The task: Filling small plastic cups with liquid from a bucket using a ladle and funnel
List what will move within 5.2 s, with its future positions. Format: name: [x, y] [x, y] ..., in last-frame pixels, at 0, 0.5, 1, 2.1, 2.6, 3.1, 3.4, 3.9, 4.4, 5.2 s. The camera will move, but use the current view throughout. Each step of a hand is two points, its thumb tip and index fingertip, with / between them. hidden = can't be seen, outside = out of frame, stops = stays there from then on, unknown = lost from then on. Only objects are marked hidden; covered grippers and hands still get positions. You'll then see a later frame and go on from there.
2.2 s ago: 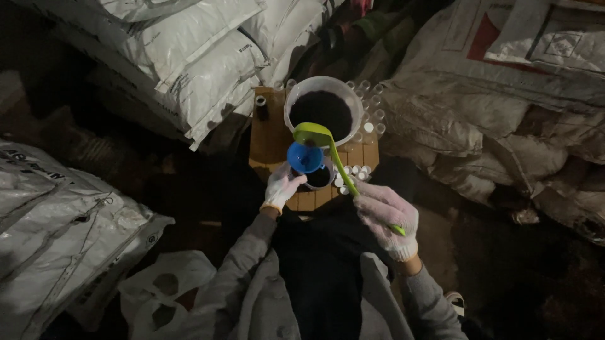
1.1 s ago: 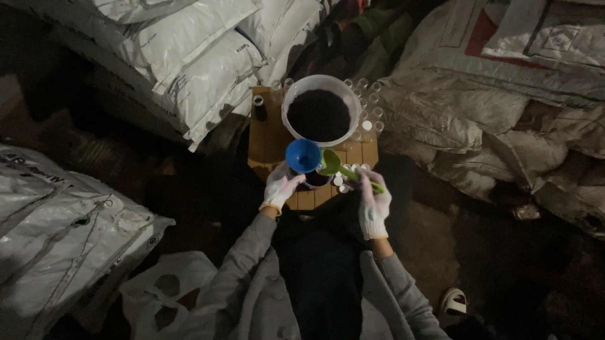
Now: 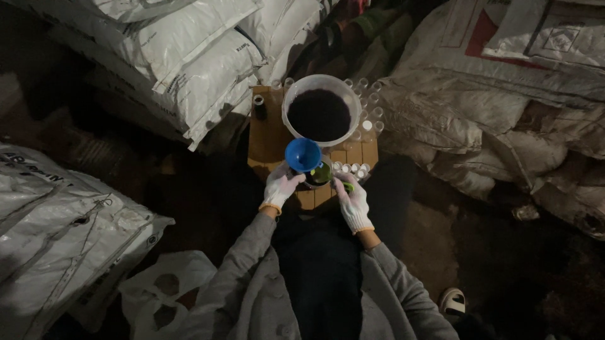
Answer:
green plastic ladle: [332, 176] [333, 177] [346, 175] [323, 158] [335, 162] [334, 166] [360, 158] [340, 172] [325, 174] [335, 176]
right hand: [331, 178]/[331, 173] [338, 177]/[338, 173] [371, 168]/[367, 168] [335, 183]/[332, 173] [349, 203]/[344, 186] [351, 210]/[347, 196] [390, 177]/[385, 172] [361, 164]/[356, 168] [332, 168]/[335, 167] [330, 174]/[332, 170]

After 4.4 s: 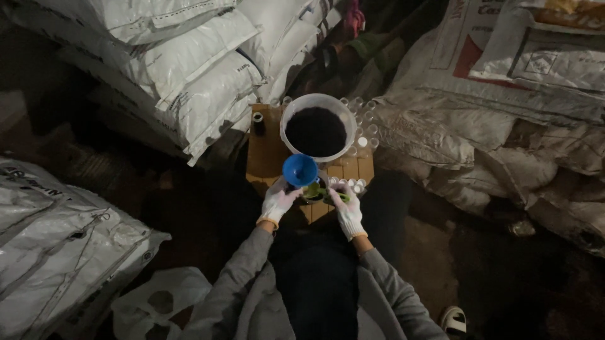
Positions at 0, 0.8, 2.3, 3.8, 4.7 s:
green plastic ladle: [323, 192] [333, 194] [331, 196] [364, 179] [328, 176]
right hand: [330, 186]/[333, 185] [328, 192]/[330, 189] [326, 200]/[327, 192] [395, 181]/[388, 182] [342, 195]/[339, 189]

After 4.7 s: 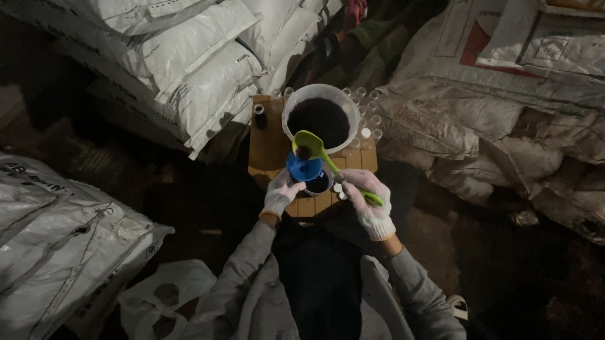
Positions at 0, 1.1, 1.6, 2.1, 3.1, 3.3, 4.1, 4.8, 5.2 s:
green plastic ladle: [329, 163] [335, 171] [333, 175] [364, 160] [332, 181] [332, 182] [335, 182] [332, 181] [328, 179]
right hand: [343, 183]/[339, 177] [352, 214]/[346, 191] [347, 227]/[340, 209] [390, 178]/[384, 174] [345, 172]/[346, 174] [344, 171]/[345, 173] [350, 173]/[351, 175] [333, 198]/[333, 188] [332, 204]/[326, 194]

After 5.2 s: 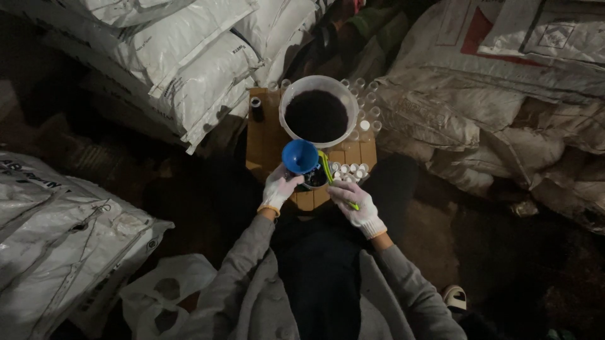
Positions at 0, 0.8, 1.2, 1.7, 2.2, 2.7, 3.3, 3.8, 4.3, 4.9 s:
green plastic ladle: [329, 174] [335, 178] [346, 174] [362, 158] [337, 159] [325, 160] [339, 163] [334, 154] [333, 159] [324, 165]
right hand: [333, 199]/[327, 189] [340, 181]/[339, 173] [371, 166]/[368, 166] [398, 155]/[391, 154] [360, 162]/[354, 157] [337, 169]/[333, 159] [352, 182]/[349, 172] [351, 181]/[348, 171] [354, 203]/[347, 187] [331, 206]/[323, 190]

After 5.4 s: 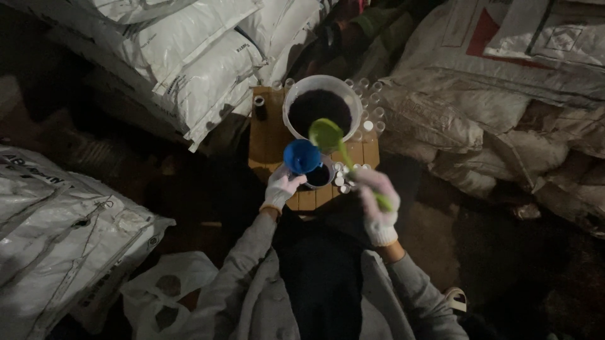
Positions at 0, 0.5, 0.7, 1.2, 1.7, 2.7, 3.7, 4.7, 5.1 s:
green plastic ladle: [346, 157] [351, 174] [343, 173] [337, 174] [335, 173] [369, 160] [316, 153] [344, 159] [356, 158]
right hand: [356, 185]/[351, 175] [366, 172]/[364, 172] [350, 172]/[351, 171] [335, 175]/[338, 172] [334, 175]/[337, 173] [394, 162]/[389, 161] [341, 171]/[340, 163] [362, 173]/[358, 165] [391, 165]/[382, 163]

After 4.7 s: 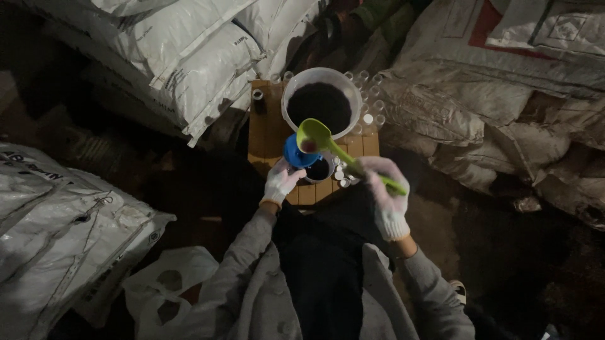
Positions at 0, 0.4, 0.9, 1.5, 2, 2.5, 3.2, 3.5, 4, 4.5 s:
green plastic ladle: [344, 156] [356, 154] [328, 167] [355, 164] [336, 166] [348, 168] stops
blue plastic funnel: [300, 153] [299, 151] [300, 154] [299, 153] [301, 155] [306, 159] [338, 140] [324, 162] [323, 168] [294, 170]
small clear plastic bottle: hidden hidden hidden hidden hidden hidden [300, 166] [300, 166] [304, 165] [322, 164]
left hand: [305, 171]/[299, 167] [303, 171]/[300, 166] [304, 172]/[297, 169] [302, 173]/[295, 165] [305, 173]/[297, 165] [310, 174]/[301, 166] [313, 175]/[303, 161] [313, 175]/[301, 159] [303, 173]/[303, 158] [314, 162]/[312, 167]
right hand: [362, 169]/[358, 161] [391, 160]/[382, 158] [347, 192]/[344, 178] [385, 167]/[378, 168] [352, 162]/[366, 155] [321, 180]/[315, 161] [338, 164]/[340, 155] [326, 180]/[326, 171] [320, 166]/[323, 152] [303, 156]/[309, 148]

